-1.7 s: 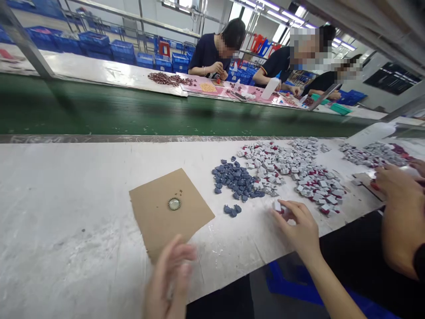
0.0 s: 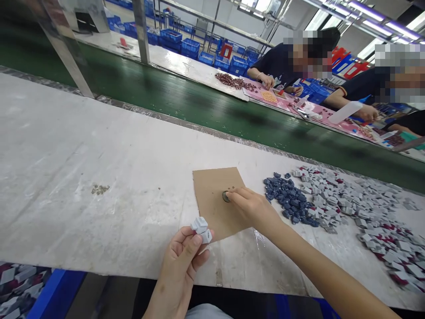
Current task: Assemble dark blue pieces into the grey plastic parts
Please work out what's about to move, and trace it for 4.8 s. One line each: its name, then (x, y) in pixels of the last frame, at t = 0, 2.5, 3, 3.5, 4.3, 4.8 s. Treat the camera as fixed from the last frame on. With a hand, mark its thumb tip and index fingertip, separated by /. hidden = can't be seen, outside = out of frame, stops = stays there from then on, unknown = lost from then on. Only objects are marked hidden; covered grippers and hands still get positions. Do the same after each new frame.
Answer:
grey and maroon plastic part: hidden (344, 239) (268, 265) (236, 233) (248, 240) (237, 254)
dark blue plastic piece: hidden (267, 218) (267, 218) (272, 218) (264, 235) (259, 204)
left hand: (205, 232)/(196, 229) (262, 231)/(250, 228) (272, 261)/(263, 239) (237, 232)/(227, 226) (250, 251)/(247, 253) (242, 258)/(227, 243)
right hand: (234, 198)/(225, 200) (335, 242)/(343, 230) (267, 277)/(256, 238) (270, 219)/(264, 212) (258, 238)/(255, 229) (257, 205)/(252, 186)

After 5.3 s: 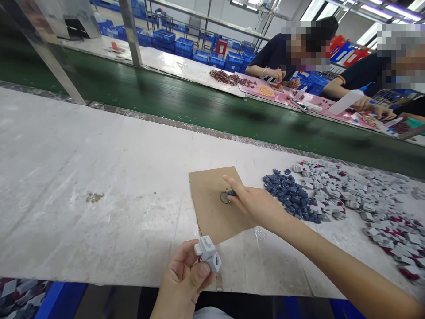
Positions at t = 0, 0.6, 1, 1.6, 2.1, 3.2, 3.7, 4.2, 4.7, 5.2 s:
grey and maroon plastic part: (208, 253) (192, 241) (197, 243) (210, 244) (215, 255) (248, 296) hidden hidden hidden hidden
dark blue plastic piece: (230, 193) (224, 196) (225, 195) (231, 234) (227, 245) hidden hidden hidden hidden hidden
grey and maroon plastic part: hidden hidden hidden hidden hidden hidden hidden (320, 242) (239, 238) (213, 231)
left hand: (214, 259)/(202, 243) (198, 244)/(187, 238) (203, 244)/(191, 239) (222, 251)/(209, 238) (224, 254)/(215, 250) (242, 287)/(242, 277) unknown
right hand: (232, 196)/(224, 183) (233, 195)/(222, 194) (233, 194)/(222, 191) (234, 234)/(233, 230) (235, 251)/(234, 258) (232, 217)/(208, 263) (350, 208)/(354, 207) (320, 246)/(309, 229) (284, 217)/(282, 209) (274, 230)/(270, 225)

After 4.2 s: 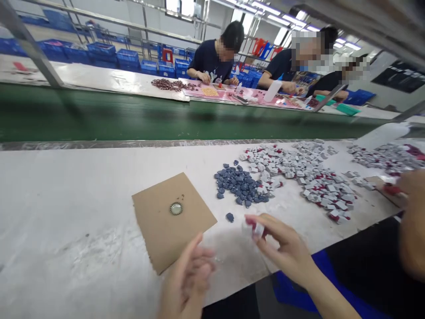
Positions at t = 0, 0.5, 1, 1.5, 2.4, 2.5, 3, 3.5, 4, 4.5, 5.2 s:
grey and maroon plastic part: (255, 229) (172, 262) (148, 263) (139, 279) (109, 289) (108, 290) (134, 287) (139, 297) (144, 286) outside (168, 282)
dark blue plastic piece: (230, 217) (230, 217) (227, 223) (194, 224) (171, 213) (171, 213) (153, 257) (149, 277) (165, 273) (174, 275) (187, 277)
right hand: (255, 232)/(246, 219) (232, 212)/(233, 203) (224, 229)/(222, 224) (192, 231)/(186, 226) (171, 215)/(169, 219) (171, 216)/(168, 218) (150, 262)/(138, 257) (155, 282)/(130, 295) (155, 261)/(144, 255) (145, 262)/outside (164, 220)/(148, 278)

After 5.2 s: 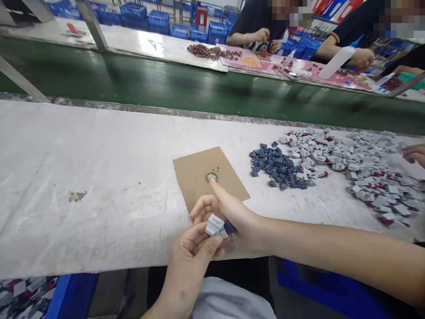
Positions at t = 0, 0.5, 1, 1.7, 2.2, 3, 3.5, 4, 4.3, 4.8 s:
grey and maroon plastic part: (216, 227) (192, 224) (194, 233) (192, 240) (196, 233) (218, 247) hidden hidden hidden hidden
dark blue plastic piece: (230, 228) (204, 219) (206, 230) (204, 230) (211, 231) hidden hidden hidden hidden hidden
grey and maroon plastic part: hidden hidden hidden hidden hidden hidden hidden (316, 190) (266, 202) (229, 206)
left hand: (222, 235)/(224, 227) (203, 220)/(208, 222) (197, 225)/(205, 233) (200, 236)/(200, 231) (204, 228)/(206, 230) (225, 244)/(224, 223) unknown
right hand: (210, 178)/(199, 219) (202, 203)/(204, 223) (201, 231)/(212, 232) (206, 234)/(221, 247) (214, 220)/(225, 241) (201, 183)/(183, 228) (332, 179)/(336, 173) (325, 187)/(308, 190) (278, 205)/(265, 198) (251, 204)/(248, 179)

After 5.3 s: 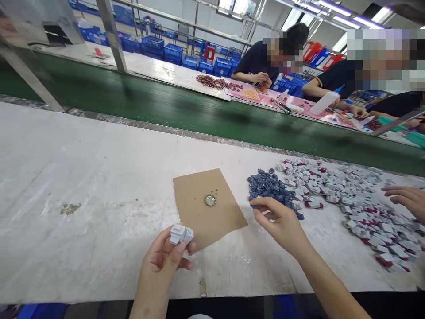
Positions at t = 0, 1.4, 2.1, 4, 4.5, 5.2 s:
grey and maroon plastic part: (181, 235) (175, 237) (188, 258) hidden hidden hidden
dark blue plastic piece: (256, 206) (213, 201) (203, 241) hidden hidden hidden
left hand: (188, 236)/(182, 224) (179, 237)/(182, 234) (196, 256)/(191, 244) unknown
right hand: (255, 209)/(249, 207) (214, 204)/(208, 201) (210, 247)/(197, 243) (307, 210)/(312, 199) (313, 203)/(310, 194) (261, 240)/(265, 233)

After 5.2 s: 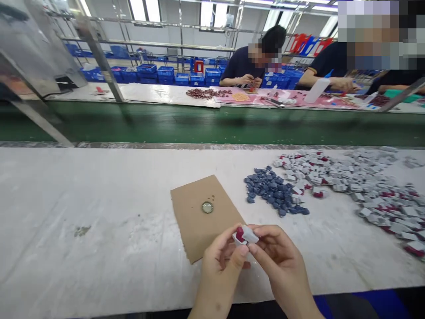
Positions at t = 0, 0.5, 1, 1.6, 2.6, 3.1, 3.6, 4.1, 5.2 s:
grey and maroon plastic part: (244, 236) (209, 246) (189, 238) (172, 243) (173, 243) (180, 248) (177, 251) (178, 261) hidden
dark blue plastic piece: hidden hidden (276, 205) (213, 206) (202, 208) (196, 228) (201, 223) (191, 242) hidden
left hand: (242, 240)/(240, 225) (204, 241)/(208, 240) (190, 240)/(191, 238) (176, 245)/(176, 243) (175, 246)/(176, 244) (183, 251)/(181, 252) (183, 255)/(180, 255) (187, 261)/(181, 257) unknown
right hand: (250, 240)/(255, 233) (222, 260)/(211, 265) (273, 207)/(272, 200) (218, 211)/(211, 206) (203, 208)/(200, 206) (196, 228)/(193, 222) (199, 220)/(197, 218) (200, 244)/(188, 237) (305, 208)/(303, 193)

